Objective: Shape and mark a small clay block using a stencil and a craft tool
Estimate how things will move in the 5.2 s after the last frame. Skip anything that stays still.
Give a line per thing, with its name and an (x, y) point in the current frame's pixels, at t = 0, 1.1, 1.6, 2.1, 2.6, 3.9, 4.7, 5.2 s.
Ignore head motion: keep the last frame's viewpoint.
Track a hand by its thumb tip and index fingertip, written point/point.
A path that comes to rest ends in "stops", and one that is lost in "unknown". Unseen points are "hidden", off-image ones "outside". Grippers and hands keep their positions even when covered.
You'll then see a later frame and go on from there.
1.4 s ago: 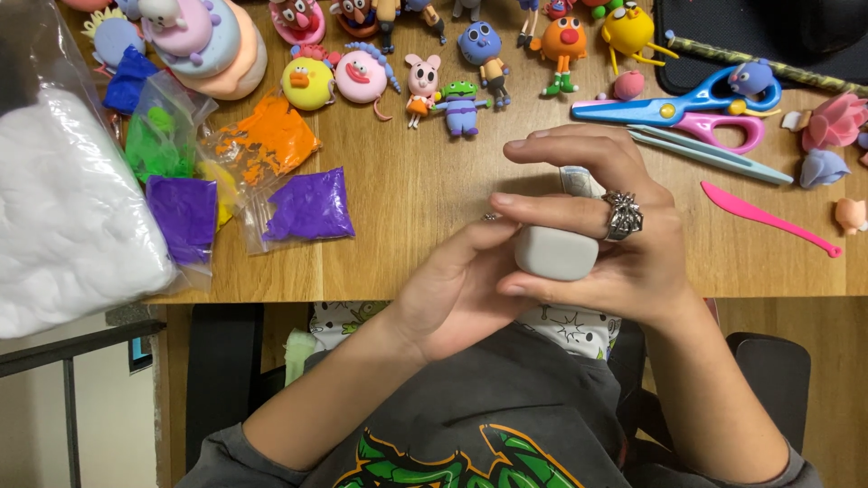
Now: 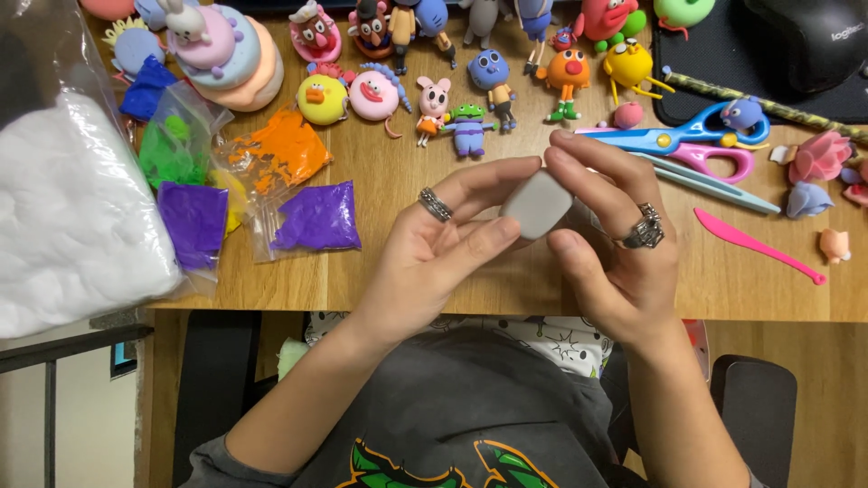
gray clay block: (537, 205) (507, 209) (493, 212) (493, 212) (493, 212) (503, 225) (496, 233) (501, 222)
clear curved plastic stencil: (591, 207) (591, 207) (591, 207) (591, 207) (591, 207) (571, 245) (539, 235) (630, 229)
left hand: (514, 226)/(530, 170) (535, 233)/(529, 165) (499, 241)/(485, 169) (481, 249)/(465, 179) (481, 259)/(471, 184) (510, 245)/(522, 200) (511, 255)/(513, 201) (523, 249)/(513, 190)
right hand: (561, 232)/(558, 160) (571, 249)/(614, 151) (645, 200)/(666, 142) (851, 454)/(802, 396) outside (577, 237)/(576, 222) (539, 233)/(551, 209) (644, 216)/(632, 195)

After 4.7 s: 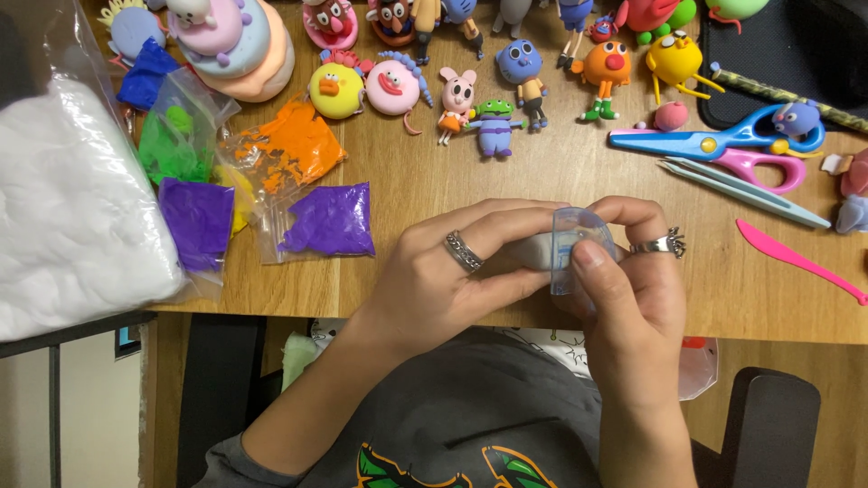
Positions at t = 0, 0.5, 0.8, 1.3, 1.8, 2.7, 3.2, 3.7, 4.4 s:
gray clay block: (534, 251) (538, 236) (560, 244) (565, 260) (565, 260) (661, 100) outside outside outside
clear curved plastic stencil: (580, 252) (691, 253) (738, 274) (736, 256) (740, 250) (777, 134) outside outside (661, 1)
left hand: (550, 274)/(558, 217) (562, 267)/(555, 202) (575, 271)/(585, 217) (499, 289)/(504, 280) (578, 305)/(608, 211) (674, 156)/(736, 37) outside outside outside
right hand: (583, 252)/(594, 223) (707, 239)/(695, 215) (752, 264)/(766, 246) (753, 251)/(763, 227) (763, 247)/(767, 227) (796, 134)/(784, 92) outside outside outside

